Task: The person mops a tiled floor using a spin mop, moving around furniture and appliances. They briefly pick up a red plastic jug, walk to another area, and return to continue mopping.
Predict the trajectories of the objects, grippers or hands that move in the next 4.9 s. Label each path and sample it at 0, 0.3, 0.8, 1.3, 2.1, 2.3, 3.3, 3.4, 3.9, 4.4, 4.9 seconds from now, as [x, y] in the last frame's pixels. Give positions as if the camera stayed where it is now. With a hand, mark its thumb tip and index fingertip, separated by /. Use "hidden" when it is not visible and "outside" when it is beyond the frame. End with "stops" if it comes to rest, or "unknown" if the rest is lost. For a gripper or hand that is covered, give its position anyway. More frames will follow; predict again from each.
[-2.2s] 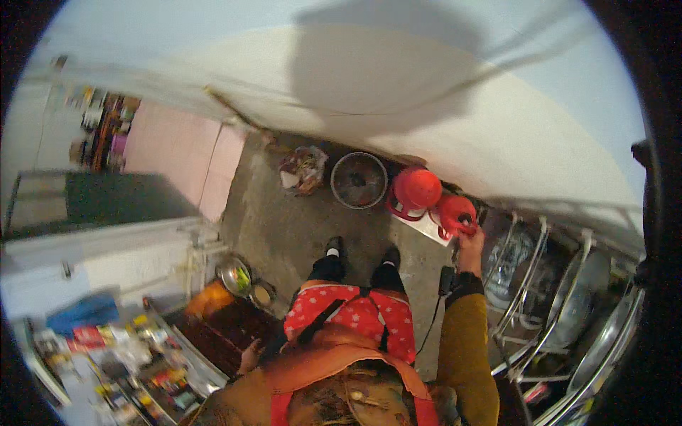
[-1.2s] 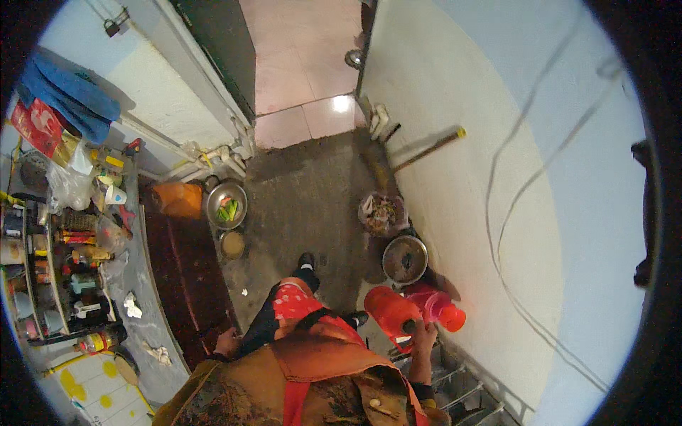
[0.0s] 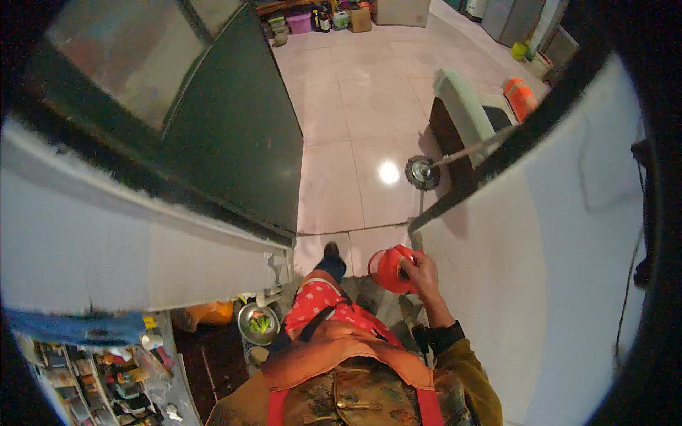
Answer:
red plastic thermos jug: [393, 269] [383, 180] [376, 97] [377, 47] [413, 14] [439, 10] [495, 11] [501, 14] [524, 24] [531, 38] [530, 63]
left hand: [286, 345]/[281, 338] [301, 283]/[299, 281] [281, 185]/[280, 186] [354, 40]/[350, 31] [420, 12]/[423, 11] [441, 9]/[444, 8] [496, 12]/[498, 11] [501, 15]/[503, 14] [521, 24]/[522, 23] [527, 22]/[527, 23] [528, 25]/[526, 24]
right hand: [402, 261]/[405, 258] [398, 169]/[403, 172] [383, 85]/[388, 92] [381, 39]/[385, 45] [417, 9]/[420, 12] [439, 4]/[441, 10] [496, 9]/[497, 12] [501, 11]/[502, 14] [522, 20]/[523, 24] [532, 37]/[534, 40] [532, 64]/[532, 64]

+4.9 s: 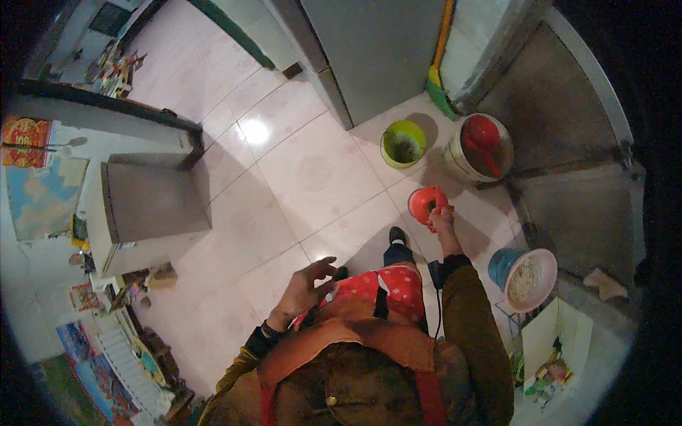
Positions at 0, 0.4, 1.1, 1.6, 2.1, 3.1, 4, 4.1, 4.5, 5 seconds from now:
red plastic thermos jug: [427, 206] [435, 197] [441, 193] [436, 188] hidden hidden hidden hidden hidden [375, 307]
left hand: [335, 285]/[335, 258] [358, 277]/[352, 251] [354, 289]/[347, 262] [308, 331]/[292, 311] [214, 371]/[207, 359] [179, 401]/[183, 398] outside outside outside outside
right hand: [431, 210]/[433, 210] [442, 196]/[444, 193] [447, 191]/[450, 190] [412, 184]/[411, 182] [217, 351]/[201, 343] [187, 403]/[183, 403] [181, 417]/[179, 415] [184, 419]/[182, 418] outside outside

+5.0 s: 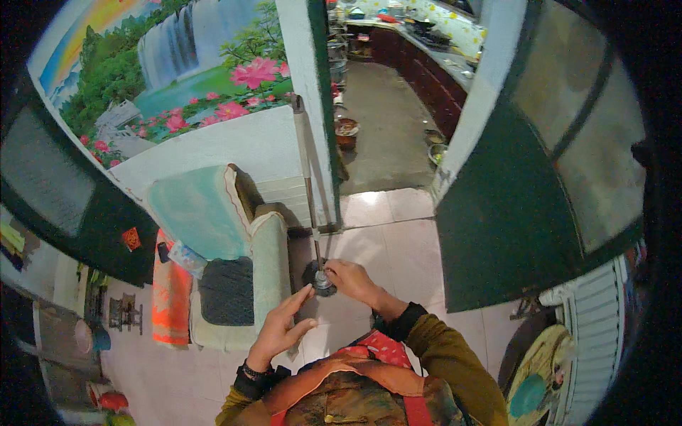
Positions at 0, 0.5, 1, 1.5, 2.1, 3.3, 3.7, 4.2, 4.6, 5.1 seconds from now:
spin mop with gray handle: [310, 197] [310, 181] [308, 187] [368, 170] [434, 92] [408, 52] [403, 55] [423, 67] [405, 138] [370, 241]
left hand: [316, 322]/[307, 286] [329, 264]/[308, 236] [328, 231]/[302, 206] [383, 172]/[368, 163] [442, 97]/[435, 94] [413, 65]/[406, 64] [408, 69]/[403, 67] [421, 81]/[414, 82] [435, 114]/[425, 114] [403, 208]/[385, 209]
right hand: [328, 272]/[328, 265] [306, 185]/[316, 171] [294, 185]/[301, 183] [351, 208]/[350, 197] [413, 128]/[417, 118] [488, 53]/[487, 55] [482, 56]/[483, 58] [441, 89]/[435, 90] [398, 180]/[393, 186] [361, 274]/[357, 275]

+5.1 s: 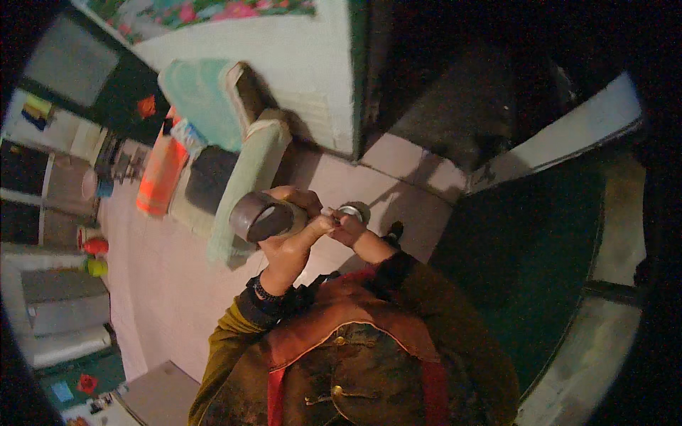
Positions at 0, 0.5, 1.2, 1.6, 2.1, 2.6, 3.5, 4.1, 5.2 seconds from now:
spin mop with gray handle: [309, 218] [256, 291] [269, 295] [293, 274] [244, 372] [305, 318] [317, 304] [380, 275] [346, 386]
left hand: [335, 218]/[309, 205] [172, 379]/[164, 340] [242, 371]/[238, 356] [283, 342]/[274, 321] outside [259, 373]/[258, 354] [272, 368]/[269, 347] [336, 329]/[342, 307] [294, 406]/[306, 402]
right hand: [324, 231]/[322, 228] [278, 261]/[284, 265] [267, 286]/[278, 278] [293, 261]/[307, 253] [246, 375]/[256, 377] [312, 299]/[317, 305] [313, 294]/[319, 297] [379, 262]/[382, 266] [357, 367]/[352, 366]

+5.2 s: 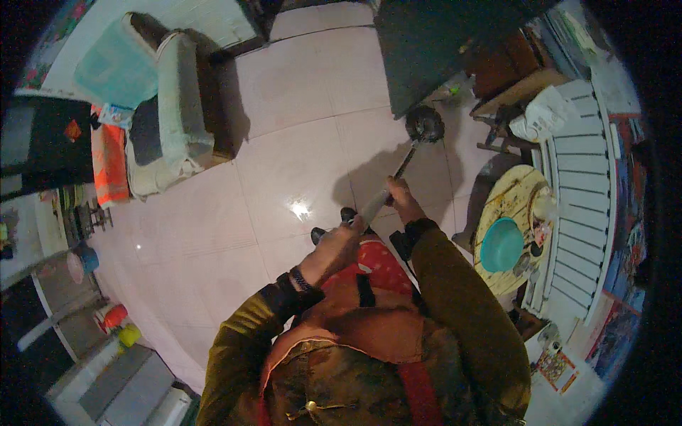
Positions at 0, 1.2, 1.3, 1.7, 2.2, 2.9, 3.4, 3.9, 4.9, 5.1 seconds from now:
spin mop with gray handle: [391, 187] [362, 215] [380, 208] [289, 269] [277, 207] [212, 312] [252, 286] [218, 339] [226, 288] [224, 293]
left hand: [352, 243]/[359, 222] [322, 294]/[324, 261] [334, 277]/[339, 249] [270, 380]/[252, 355] [287, 274]/[266, 255] [239, 381]/[218, 364] [234, 356]/[225, 333] [247, 408]/[232, 397] [229, 350]/[215, 329] [231, 369]/[214, 350]
right hand: [388, 174]/[384, 180] [354, 211]/[354, 207] [372, 202]/[371, 201] [283, 272]/[287, 280] [273, 199]/[280, 197] [218, 314]/[226, 313] [260, 273]/[266, 272] [230, 352]/[237, 351] [234, 271]/[238, 267] [236, 277]/[239, 270]

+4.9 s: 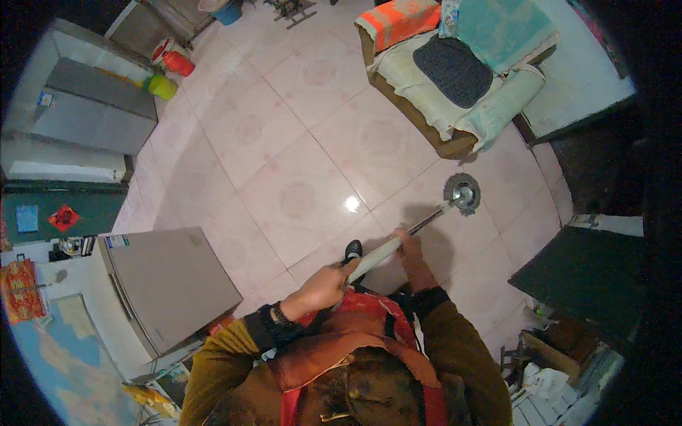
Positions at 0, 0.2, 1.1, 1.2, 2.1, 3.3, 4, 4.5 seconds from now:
spin mop with gray handle: [399, 240] [393, 239] [428, 268] [457, 271] [490, 265] [564, 212] [545, 226] [570, 199]
left hand: [342, 284]/[362, 257] [313, 297]/[332, 267] [371, 315]/[395, 289] [411, 317]/[431, 290] [469, 296]/[476, 273] [556, 256]/[553, 229] [542, 272]/[533, 248] [563, 246]/[555, 224]
right hand: [398, 229]/[396, 229] [389, 233]/[388, 228] [418, 250]/[415, 255] [449, 250]/[443, 253] [476, 253]/[469, 254] [554, 209]/[547, 211] [528, 218]/[523, 221] [557, 211]/[552, 211]

